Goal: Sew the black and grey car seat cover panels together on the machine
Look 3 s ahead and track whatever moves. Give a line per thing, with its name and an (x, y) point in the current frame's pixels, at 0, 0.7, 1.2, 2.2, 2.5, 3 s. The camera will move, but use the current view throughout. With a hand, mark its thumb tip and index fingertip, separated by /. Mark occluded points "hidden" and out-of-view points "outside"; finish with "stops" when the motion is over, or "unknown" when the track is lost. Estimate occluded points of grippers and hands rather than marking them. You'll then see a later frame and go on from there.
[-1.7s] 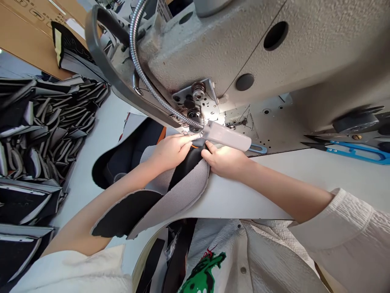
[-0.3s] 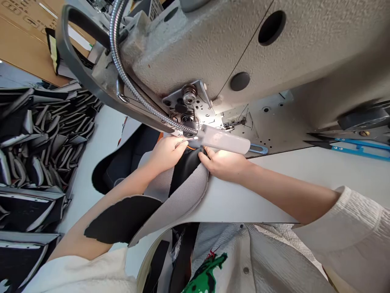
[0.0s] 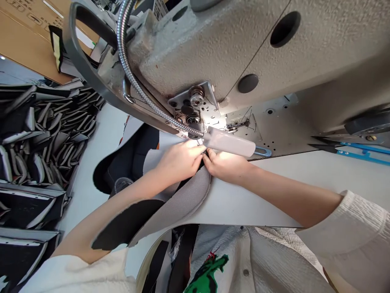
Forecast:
left hand: (198, 155)/(201, 153) (202, 153)/(207, 147) (201, 154)/(205, 150) (196, 145)/(199, 149) (196, 145)/(203, 145) (200, 158)/(205, 156)
right hand: (214, 159)/(207, 154) (219, 163)/(211, 157) (217, 162)/(211, 156) (213, 174)/(211, 175) (201, 178)/(203, 176) (205, 177)/(201, 169)

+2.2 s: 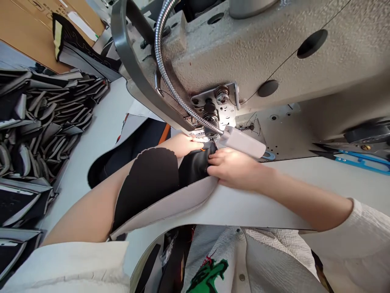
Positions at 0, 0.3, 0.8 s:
left hand: (202, 144)/(203, 149) (202, 144)/(207, 145) (205, 157)/(209, 156)
right hand: (217, 174)/(215, 175) (204, 178)/(205, 176) (209, 177)/(204, 169)

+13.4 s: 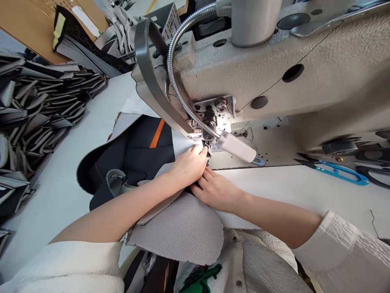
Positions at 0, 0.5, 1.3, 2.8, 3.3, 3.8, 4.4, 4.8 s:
black and grey car seat cover: (148, 165) (147, 164) (150, 164) (140, 160) (144, 169) (124, 180) (135, 170) (136, 175)
left hand: (204, 159)/(204, 156) (203, 156)/(205, 152) (193, 163)/(198, 161) (180, 226)/(190, 213) (207, 233)/(213, 253) (180, 217)/(200, 199) (192, 180)/(205, 171) (187, 187)/(204, 177)
right hand: (198, 188)/(194, 184) (198, 188)/(193, 182) (188, 198)/(187, 194) unknown

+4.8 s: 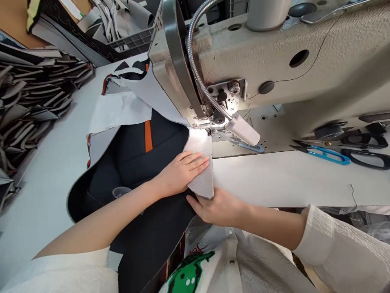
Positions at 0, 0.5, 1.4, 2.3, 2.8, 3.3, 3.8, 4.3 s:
black and grey car seat cover: (141, 163) (142, 163) (142, 147) (141, 136) (140, 127) (134, 123) (130, 115) (139, 131)
left hand: (191, 174)/(207, 164) (198, 179)/(209, 165) (198, 153)/(209, 147) (203, 150)/(206, 151) (203, 133)/(203, 135) (200, 127)/(200, 131) (196, 126)/(200, 132) (192, 125)/(194, 124)
right hand: (200, 202)/(190, 196) (202, 203)/(192, 198) (200, 186)/(195, 172) (199, 181)/(195, 167) (197, 178)/(194, 162) (196, 180)/(192, 163) (194, 178)/(192, 160) (198, 182)/(191, 176)

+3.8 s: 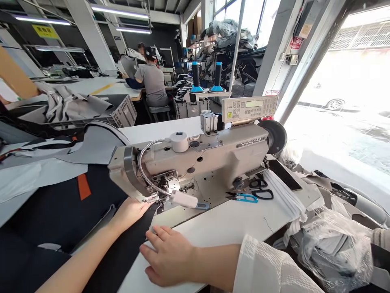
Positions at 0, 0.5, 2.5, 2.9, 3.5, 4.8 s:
black and grey car seat cover: (67, 212) (71, 227) outside outside outside outside
left hand: (150, 201)/(154, 206) (146, 201)/(148, 198) outside outside outside outside
right hand: (143, 273)/(143, 245) (149, 277)/(140, 272) (115, 265)/(113, 219) (82, 291)/(105, 247) (110, 272)/(138, 257) outside/(95, 272)

